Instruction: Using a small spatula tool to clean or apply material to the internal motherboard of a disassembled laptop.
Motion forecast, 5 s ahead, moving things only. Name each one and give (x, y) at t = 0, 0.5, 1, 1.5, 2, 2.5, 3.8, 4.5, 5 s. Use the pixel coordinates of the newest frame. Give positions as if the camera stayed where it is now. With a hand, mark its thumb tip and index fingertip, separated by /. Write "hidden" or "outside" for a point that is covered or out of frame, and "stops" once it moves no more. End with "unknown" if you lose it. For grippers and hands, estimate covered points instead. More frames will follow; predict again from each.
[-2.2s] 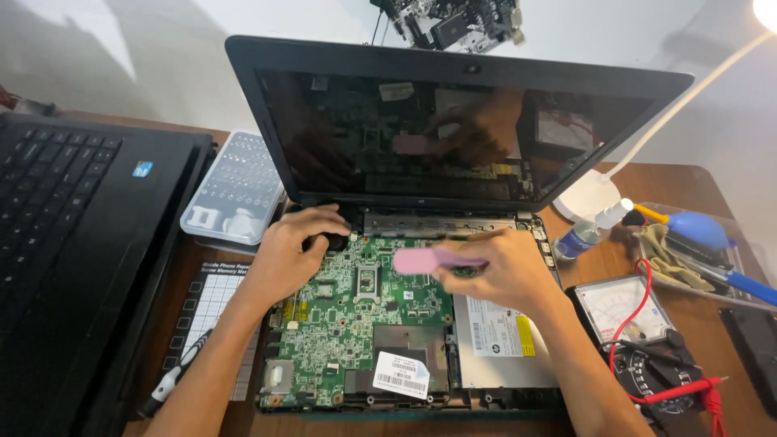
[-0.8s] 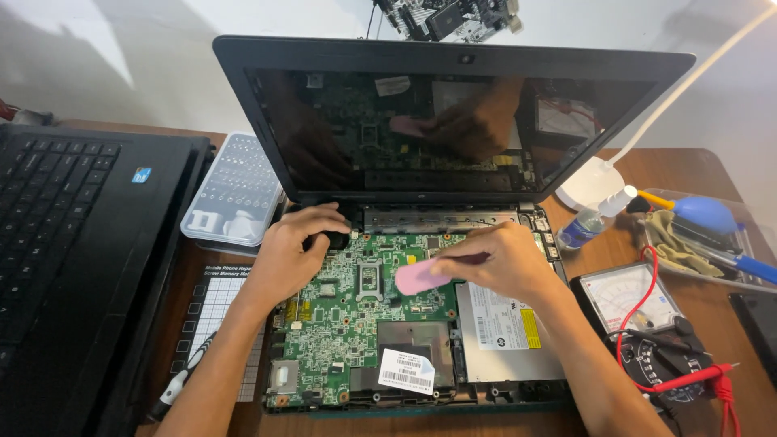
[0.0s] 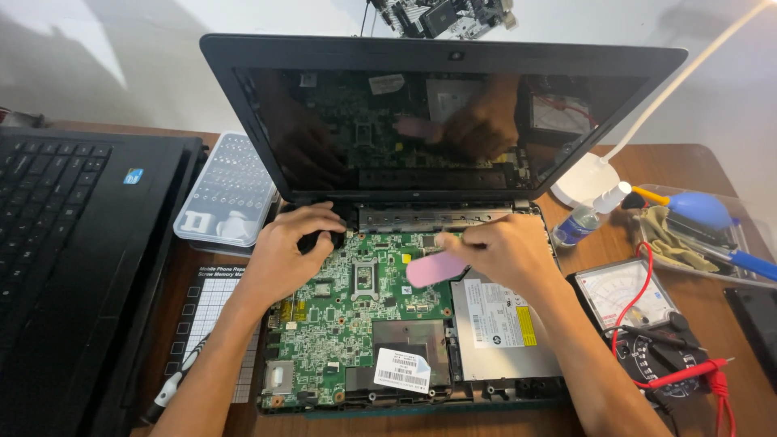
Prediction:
pink cleaning brush: (447, 262) (442, 256) (400, 242) (387, 267) (374, 278) (377, 276) (375, 283) (377, 274) (391, 245)
left hand: (323, 233)/(345, 231) (330, 234)/(347, 230) (312, 233)/(346, 230) (306, 229)/(347, 228) (299, 233)/(343, 230) (301, 230)/(342, 230) (297, 237)/(343, 232) (302, 237)/(347, 231) (305, 231)/(343, 229)
right hand: (440, 237)/(481, 264) (448, 225)/(482, 261) (431, 276)/(416, 248) (420, 276)/(397, 260) (401, 281)/(386, 270) (411, 277)/(391, 267) (404, 279)/(391, 261) (398, 268)/(404, 269) (412, 259)/(412, 246)

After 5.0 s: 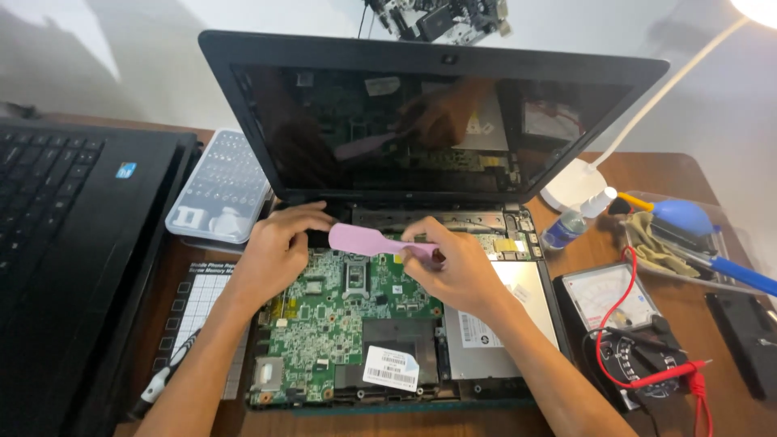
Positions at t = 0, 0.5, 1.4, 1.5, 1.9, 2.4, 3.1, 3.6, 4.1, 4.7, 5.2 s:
pink cleaning brush: (384, 244) (375, 248) (373, 253) (366, 278) (363, 271) (374, 285) (375, 293) (369, 273) (379, 254) (404, 244) (408, 250)
left hand: (298, 228)/(336, 227) (295, 225)/(330, 218) (292, 228)/(328, 210) (289, 226)/(328, 210) (291, 227)/(330, 220) stops
right hand: (404, 259)/(404, 246) (400, 254)/(392, 241) (401, 270)/(386, 250) (395, 286)/(378, 269) (389, 283)/(376, 267) (409, 275)/(388, 267) (397, 293)/(382, 268) (392, 278)/(381, 254) (398, 259)/(389, 244) (434, 236)/(440, 252) (440, 237)/(451, 264)

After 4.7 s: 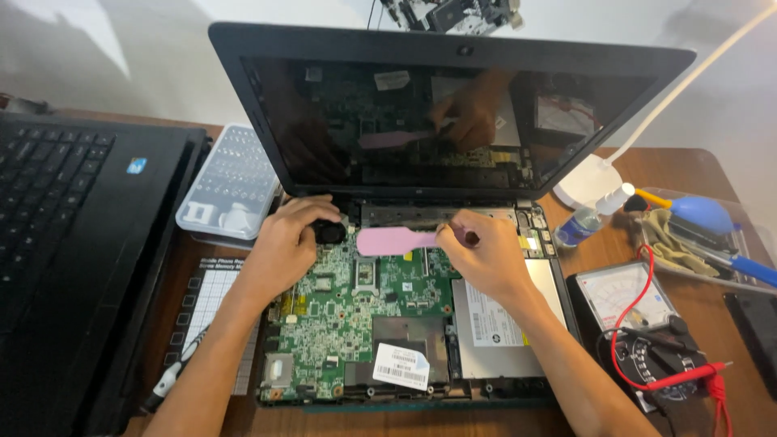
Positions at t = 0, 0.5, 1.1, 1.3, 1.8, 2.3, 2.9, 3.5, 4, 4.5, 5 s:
pink cleaning brush: (413, 240) (417, 246) (411, 249) (411, 248) (390, 258) (374, 273) (368, 279) (362, 298) (361, 326) (362, 329) (358, 321)
left hand: (299, 225)/(341, 220) (300, 226)/(342, 221) (304, 227)/(342, 222) (305, 225)/(343, 221) (314, 221)/(340, 220) (311, 216)/(335, 182) (320, 212)/(337, 200) (325, 212)/(337, 212) stops
right hand: (444, 232)/(450, 249) (450, 234)/(461, 261) (425, 236)/(452, 258) (425, 238)/(452, 258) (411, 278)/(411, 264) (394, 284)/(378, 272) (401, 280)/(383, 266) (394, 293)/(376, 286) (390, 313)/(375, 307) (393, 312)/(380, 306) (390, 298)/(377, 293)

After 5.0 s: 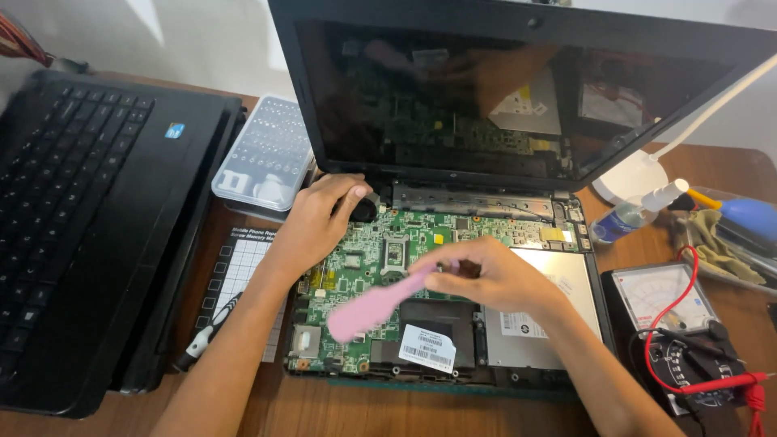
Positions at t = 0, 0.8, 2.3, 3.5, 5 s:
pink cleaning brush: (388, 299) (426, 286) (453, 223) (455, 236) (455, 257)
left hand: (360, 187)/(373, 186) (362, 185)/(371, 184) (366, 189)/(373, 186) (373, 206)/(380, 199) (388, 217)/(383, 195)
right hand: (423, 278)/(408, 273) (434, 246)/(438, 257) (484, 204)/(501, 232) (459, 230)/(498, 242) (474, 221)/(498, 251)

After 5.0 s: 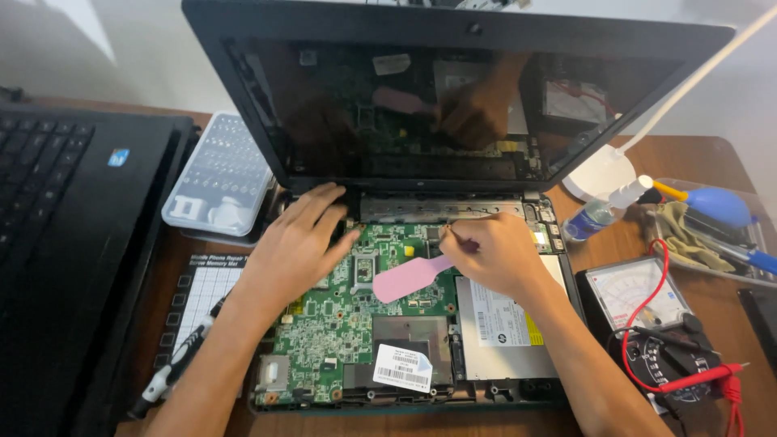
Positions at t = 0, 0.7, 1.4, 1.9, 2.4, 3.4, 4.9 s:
pink cleaning brush: (427, 269) (423, 247) (434, 273) (437, 251) (431, 255) (436, 253) (453, 254)
right hand: (445, 231)/(471, 260) (438, 216)/(468, 249) (446, 241)/(478, 266) (460, 216)/(487, 255) (449, 218)/(480, 257) (455, 220)/(489, 245) (474, 199)/(492, 235)

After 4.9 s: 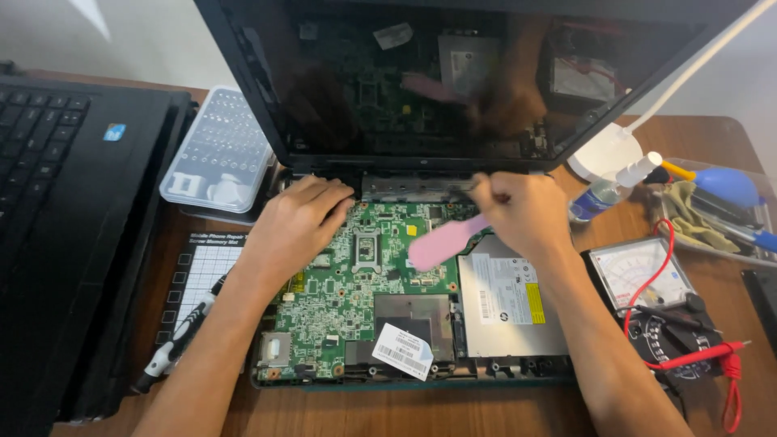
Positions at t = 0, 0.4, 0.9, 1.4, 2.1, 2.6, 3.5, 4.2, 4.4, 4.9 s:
pink cleaning brush: (455, 234) (436, 231) (400, 232) (407, 222) (406, 225) (417, 216) (429, 215) (421, 217) (422, 208) (406, 229)
left hand: (349, 202)/(350, 197) (349, 200)/(352, 195) (338, 198)/(349, 195) (327, 202)/(351, 195) (325, 200)/(349, 199) (339, 197)/(350, 193) stops
right hand: (478, 178)/(496, 215) (451, 181)/(469, 217) (406, 238)/(435, 226) (417, 226)/(449, 236) (417, 238)/(434, 232) (440, 199)/(458, 231) (457, 191)/(483, 228) (445, 199)/(460, 232) (448, 194)/(467, 225) (427, 208)/(450, 237)

